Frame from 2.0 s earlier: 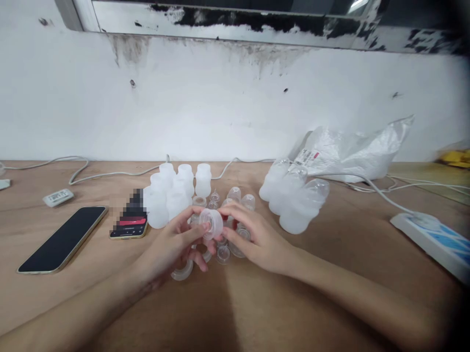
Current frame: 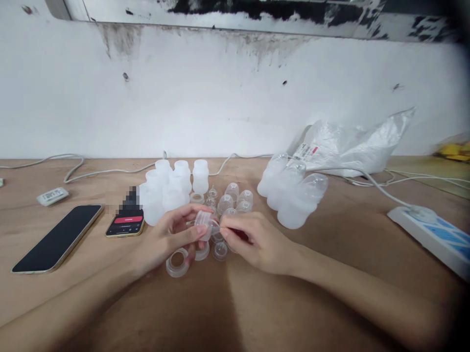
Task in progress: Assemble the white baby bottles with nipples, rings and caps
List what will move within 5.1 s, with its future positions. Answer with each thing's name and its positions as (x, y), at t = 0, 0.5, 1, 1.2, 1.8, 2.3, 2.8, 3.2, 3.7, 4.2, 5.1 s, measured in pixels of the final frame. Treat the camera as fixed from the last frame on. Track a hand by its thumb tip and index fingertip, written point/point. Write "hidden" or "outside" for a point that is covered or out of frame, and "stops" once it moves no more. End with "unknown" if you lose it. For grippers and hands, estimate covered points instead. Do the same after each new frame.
translucent screw ring: (203, 225) (203, 227) (213, 234) (211, 235) (210, 227) (209, 228) (210, 232) (209, 229) (209, 234) (222, 213) (218, 203)
clear silicone nipple: (214, 227) (205, 226) (213, 232) (211, 233) (210, 223) (209, 224) (210, 228) (209, 225) (209, 229) (224, 207) (223, 196)
left hand: (210, 226)/(215, 216) (218, 242)/(212, 221) (213, 223)/(212, 227) (211, 225)/(209, 230) (210, 224)/(203, 222) (207, 223)/(202, 223) (209, 223)/(204, 228) (207, 226)/(200, 221) (203, 229)/(203, 226) (185, 203)/(162, 184) (186, 203)/(170, 184)
right hand: (222, 232)/(240, 245) (212, 238)/(213, 220) (216, 223)/(211, 229) (213, 224)/(210, 230) (218, 229)/(208, 222) (215, 226)/(207, 220) (212, 224)/(209, 228) (215, 229)/(206, 222) (202, 226)/(204, 211) (224, 200)/(213, 199) (218, 212)/(218, 194)

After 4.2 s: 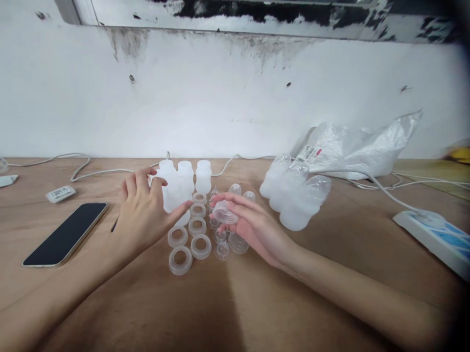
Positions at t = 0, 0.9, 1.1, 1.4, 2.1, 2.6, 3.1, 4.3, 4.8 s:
translucent screw ring: (225, 213) (221, 203) (222, 200) (225, 198) (221, 209) (219, 211) stops
clear silicone nipple: (226, 207) (225, 197) (228, 193) (233, 191) (232, 205) (232, 206) (231, 211) stops
white baby bottle: (177, 200) (180, 196) (187, 200) (193, 214) (193, 220) (191, 223) (195, 226) stops
left hand: (188, 202)/(166, 183) (189, 202)/(174, 184) (194, 208)/(183, 186) (204, 217)/(202, 205) (205, 235)/(202, 207) (206, 237)/(204, 210) stops
right hand: (227, 201)/(216, 199) (220, 212)/(221, 194) (223, 209)/(222, 184) (227, 205)/(223, 188) (222, 226)/(216, 194) (222, 228)/(216, 197) (216, 228)/(222, 209) (216, 227)/(234, 221) (228, 228)/(214, 199)

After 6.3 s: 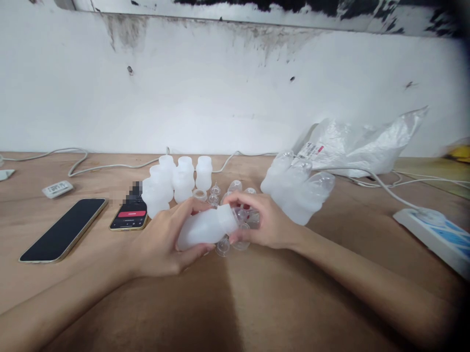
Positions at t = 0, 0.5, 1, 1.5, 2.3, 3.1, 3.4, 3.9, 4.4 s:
translucent screw ring: (227, 219) (225, 220) (226, 212) (230, 212) (226, 213) (217, 200) stops
clear silicone nipple: (240, 216) (237, 218) (238, 211) (244, 212) (240, 212) (229, 196) (229, 197) (224, 191) (226, 193)
white baby bottle: (201, 230) (200, 230) (197, 220) (198, 216) (201, 218) (194, 210) stops
clear dome cap: (240, 242) (240, 242) (240, 242) (240, 242) (240, 242) (240, 242) (241, 235) (259, 187) (250, 188)
left hand: (207, 245)/(212, 212) (206, 243)/(213, 214) (209, 235)/(208, 199) (209, 229)/(212, 207) (203, 228)/(202, 206) (200, 221)/(193, 202) stops
right hand: (224, 242)/(223, 209) (222, 235)/(223, 214) (224, 225)/(224, 204) (227, 227)/(228, 204) (222, 221)/(228, 208) (238, 238)/(239, 215) (244, 242)/(240, 227) (261, 195)/(255, 182) (255, 196)/(242, 179)

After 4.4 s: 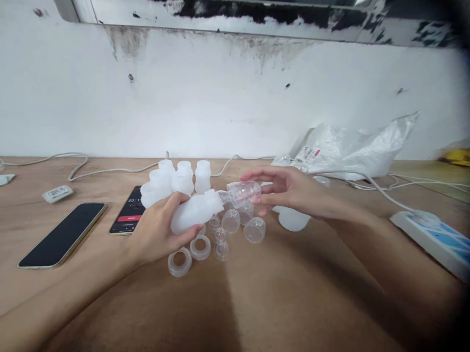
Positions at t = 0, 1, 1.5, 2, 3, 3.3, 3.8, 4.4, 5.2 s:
translucent screw ring: (213, 202) (218, 206) (218, 208) (219, 212) (339, 156) (342, 201) (329, 215) (332, 220) (332, 220)
clear silicone nipple: (224, 198) (229, 202) (229, 204) (231, 208) (362, 128) (356, 189) (340, 205) (347, 211) (347, 211)
white baby bottle: (190, 214) (191, 217) (192, 220) (193, 223) (300, 203) (325, 222) (314, 232) stops
clear dome cap: (245, 194) (233, 202) (232, 205) (233, 208) (373, 125) (361, 189) (342, 205) (349, 211) (349, 211)
left hand: (197, 224)/(189, 205) (199, 226)/(198, 206) (200, 229)/(199, 207) (202, 233)/(200, 213) (215, 248)/(210, 207) (210, 259)/(218, 233) (180, 265)/(187, 240) (181, 267)/(188, 242) (195, 339)/(223, 286)
right hand: (251, 200)/(240, 183) (233, 212)/(219, 187) (233, 217)/(217, 193) (234, 219)/(219, 196) (377, 133)/(339, 107) (351, 202)/(347, 172) (329, 212)/(335, 194) (320, 220)/(349, 182) (236, 336)/(215, 276)

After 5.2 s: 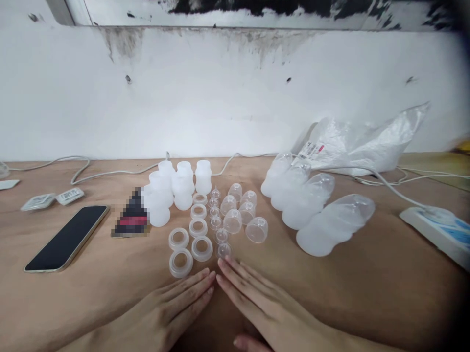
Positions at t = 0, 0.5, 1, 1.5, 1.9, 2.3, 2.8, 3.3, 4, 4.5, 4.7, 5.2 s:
translucent screw ring: (181, 262) (181, 262) (181, 262) (181, 262) (181, 262) (181, 262) (181, 262) (178, 258) (200, 238) (202, 234) (201, 235) (205, 239)
left hand: (197, 342)/(224, 289) outside/(220, 287) outside/(218, 286) outside/(218, 286) outside/(217, 285) outside/(219, 286) (182, 266)/(184, 251) (180, 264)/(180, 264) (184, 239)/(191, 244) (191, 227)/(201, 232) (191, 227)/(203, 227) (197, 230)/(208, 231)
right hand: (238, 338)/(216, 277) (246, 326)/(220, 281) (246, 325)/(220, 281) (245, 327)/(220, 282) (245, 325)/(221, 281) (245, 325)/(220, 283) (247, 269)/(234, 249) (229, 253)/(222, 249) (219, 265)/(217, 259) (226, 267)/(214, 236) (221, 260)/(216, 230) (228, 251)/(211, 242)

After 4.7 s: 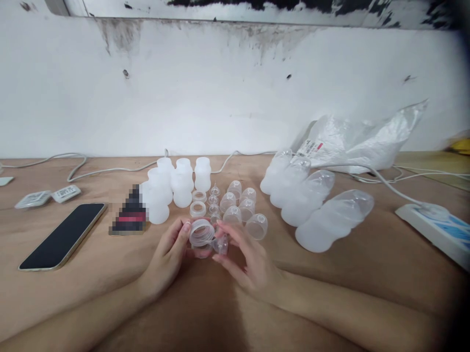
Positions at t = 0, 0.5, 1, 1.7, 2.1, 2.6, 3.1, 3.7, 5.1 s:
translucent screw ring: (201, 233) (206, 236) (211, 240) (208, 245) (204, 246) (206, 244) (203, 240) stops
clear silicone nipple: (220, 245) (216, 245) (214, 241) (210, 247) (215, 246) (215, 246) (211, 244) (211, 245) (213, 241)
left hand: (191, 224)/(203, 225) (197, 227)/(208, 228) (202, 231)/(207, 236) (207, 242)/(211, 234) (207, 241)/(213, 232) (211, 254)/(214, 226) (206, 243)/(210, 227) (204, 243)/(208, 227) (208, 254)/(206, 228)
right hand: (221, 258)/(217, 227) (228, 248)/(212, 239) (221, 239)/(218, 239) (215, 252)/(207, 233) (217, 247)/(211, 246) (219, 249)/(222, 260) (220, 248)/(225, 264) (221, 253)/(227, 267) (224, 244)/(224, 240)

